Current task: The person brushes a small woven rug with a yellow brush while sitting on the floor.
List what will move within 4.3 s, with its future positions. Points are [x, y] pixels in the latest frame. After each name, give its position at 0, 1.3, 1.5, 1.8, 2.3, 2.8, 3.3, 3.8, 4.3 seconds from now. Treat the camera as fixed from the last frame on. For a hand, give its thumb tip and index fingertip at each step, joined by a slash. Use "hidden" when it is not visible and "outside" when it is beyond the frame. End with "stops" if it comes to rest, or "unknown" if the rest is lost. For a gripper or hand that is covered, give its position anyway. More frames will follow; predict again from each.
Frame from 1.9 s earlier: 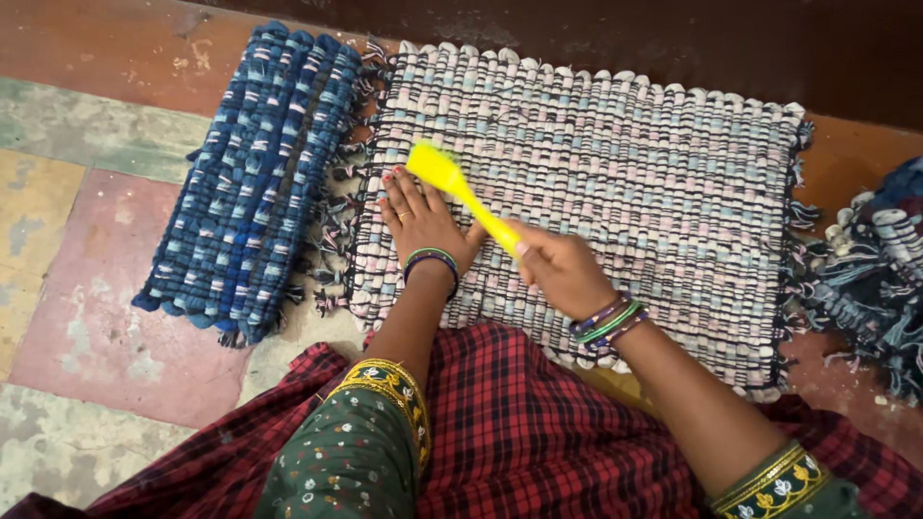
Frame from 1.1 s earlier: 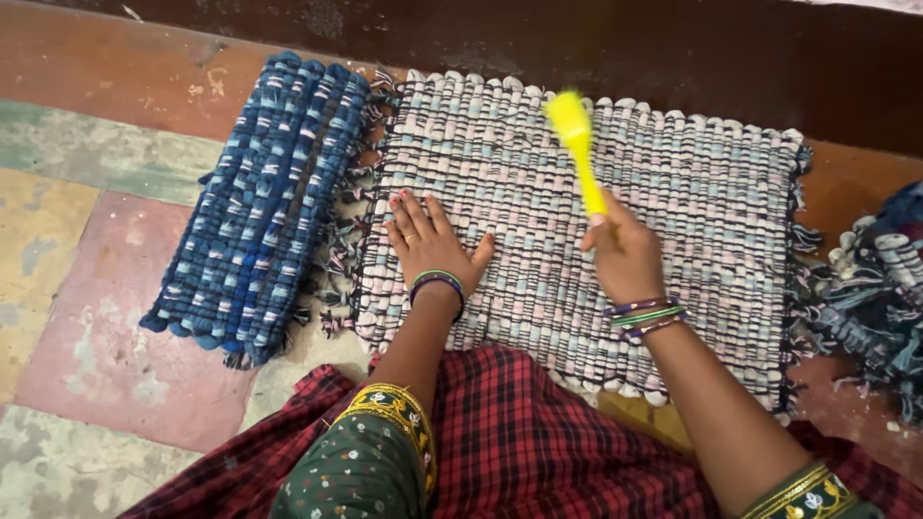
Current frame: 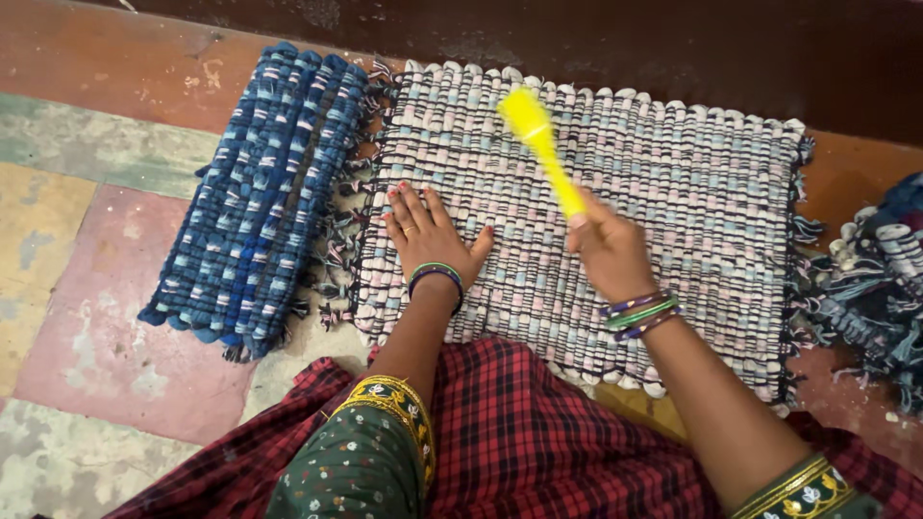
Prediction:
yellow brush: [552, 166] [597, 160] [540, 184] [562, 164] [506, 196] [476, 227] [538, 186] [580, 160] [551, 164]
right hand: [575, 223]/[569, 190] [598, 204]/[598, 175] [562, 231]/[559, 200] [576, 219]/[573, 189] [543, 246]/[532, 215] [518, 271]/[509, 238] [562, 230]/[559, 198] [592, 209]/[595, 180] [572, 220]/[571, 189]

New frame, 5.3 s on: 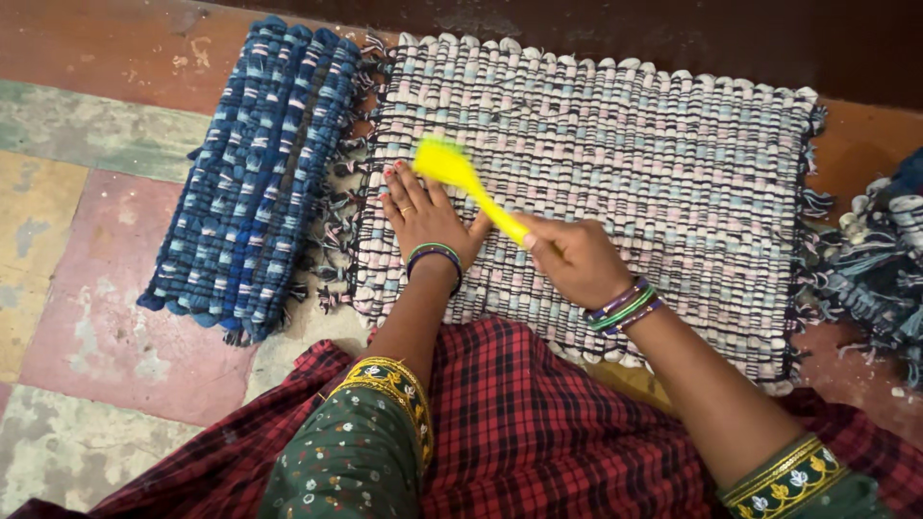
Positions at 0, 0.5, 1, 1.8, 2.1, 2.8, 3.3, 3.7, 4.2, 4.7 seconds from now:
yellow brush: [486, 202] [538, 165] [579, 137] [506, 177] [552, 144] [558, 143] [537, 145] [476, 196] [480, 196] [501, 182]
right hand: [534, 234]/[519, 209] [565, 206]/[557, 177] [591, 186]/[591, 158] [544, 220]/[536, 188] [571, 196]/[564, 167] [577, 195]/[572, 162] [567, 201]/[556, 168] [529, 235]/[509, 203] [532, 231]/[516, 201] [544, 222]/[532, 193]

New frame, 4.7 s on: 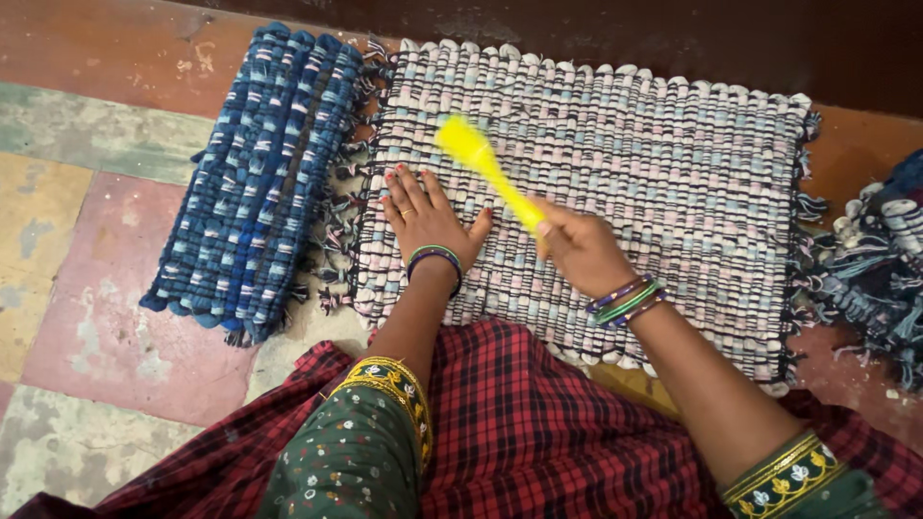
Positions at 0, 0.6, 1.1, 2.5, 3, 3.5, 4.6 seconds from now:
yellow brush: [502, 185] [491, 191] [531, 164] [491, 194] [484, 201] [512, 176] [547, 155]
right hand: [544, 224]/[532, 196] [539, 227]/[524, 199] [563, 207]/[556, 178] [545, 218]/[526, 201] [529, 231]/[518, 211] [550, 218]/[539, 189] [566, 200]/[560, 172]

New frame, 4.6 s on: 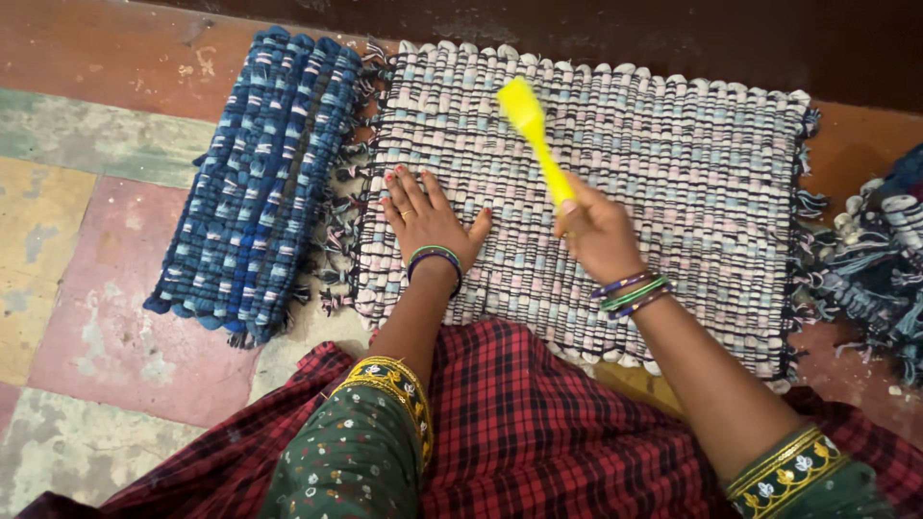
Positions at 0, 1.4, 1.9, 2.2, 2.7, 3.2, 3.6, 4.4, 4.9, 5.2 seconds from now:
yellow brush: [544, 156] [481, 199] [536, 155] [513, 160] [532, 158] [554, 164] [555, 163] [488, 137] [401, 97] [528, 127]
left hand: [487, 209]/[419, 170] [487, 210]/[420, 172] [487, 209]/[419, 170] [486, 209]/[419, 169] [545, 169]/[537, 169] [566, 172]/[565, 157] [556, 159]/[568, 170] [484, 129]/[489, 137] [410, 94]/[410, 106] [520, 141]/[523, 146]
right hand: [564, 201]/[558, 172] [535, 229]/[520, 203] [562, 204]/[558, 174] [546, 215]/[533, 185] [560, 201]/[542, 185] [589, 193]/[597, 161] [580, 225]/[599, 181] [572, 222]/[594, 177] stops

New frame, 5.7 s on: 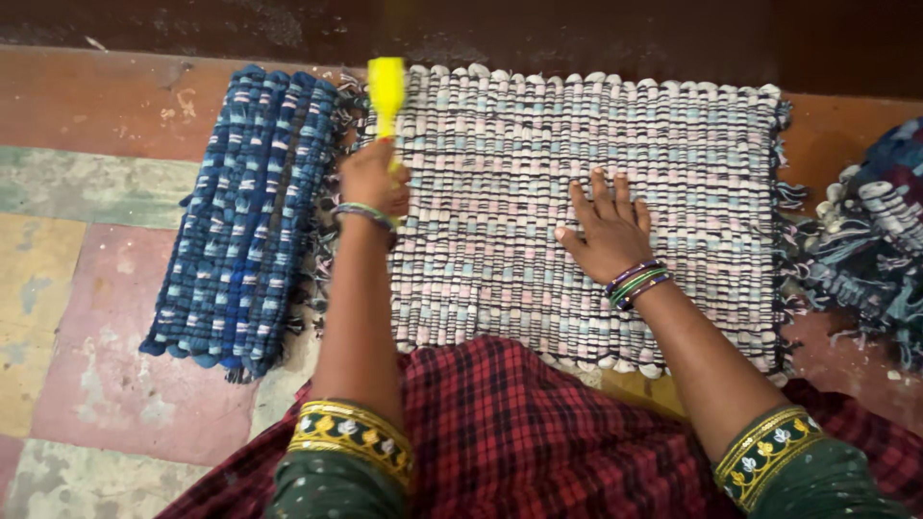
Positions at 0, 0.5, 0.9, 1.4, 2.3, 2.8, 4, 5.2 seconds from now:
yellow brush: [387, 137] [402, 137] [492, 152] [437, 149] [359, 144] [397, 149] [382, 147] [506, 169]
left hand: [390, 139]/[399, 149] [396, 154]/[395, 155] [477, 162]/[483, 174] [409, 156]/[423, 167] [341, 150]/[359, 159] [373, 161]/[384, 161] [358, 155]/[369, 163] [555, 226]/[519, 183]
right hand: [559, 233]/[574, 186] [559, 230]/[575, 184] [557, 231]/[574, 185] [558, 230]/[575, 184] [559, 230]/[577, 185] [558, 230]/[575, 184] [560, 229]/[577, 183] [553, 223]/[558, 198]

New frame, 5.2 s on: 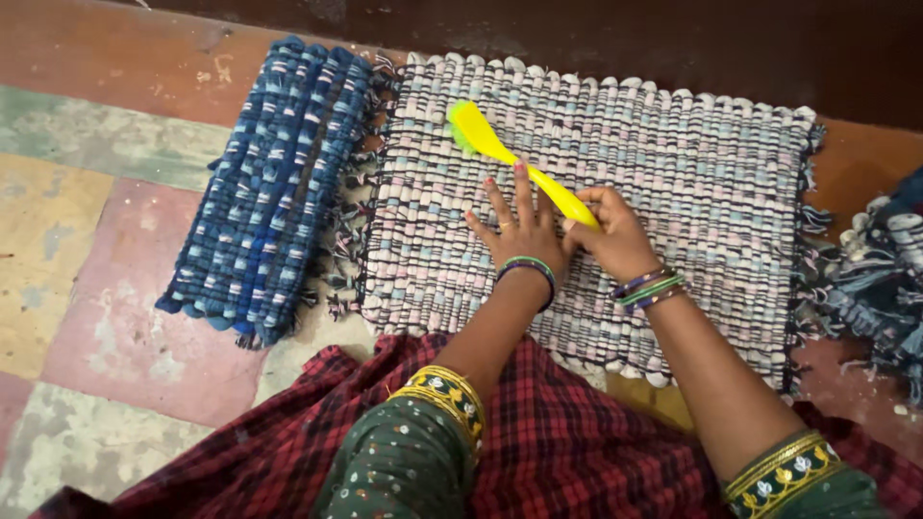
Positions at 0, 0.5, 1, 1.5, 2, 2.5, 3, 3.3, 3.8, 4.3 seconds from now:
yellow brush: [525, 169] [510, 181] [515, 134] [509, 113] [487, 113] [486, 121] [467, 148] [459, 176] [484, 151] [520, 123]
left hand: [570, 230]/[537, 184] [563, 235]/[541, 190] [576, 245]/[542, 193] [576, 237]/[542, 191] [578, 235]/[547, 195] [584, 243]/[546, 191] [582, 248]/[552, 203] [584, 247]/[546, 200] [578, 244]/[540, 192] [574, 236]/[542, 190]
right hand: [568, 227]/[575, 203] [558, 230]/[562, 198] [534, 172]/[534, 136] [517, 152]/[512, 117] [501, 150]/[492, 115] [499, 165]/[490, 127] [499, 185]/[485, 158] [491, 200]/[476, 172] [507, 179]/[496, 146] [531, 155]/[529, 120]

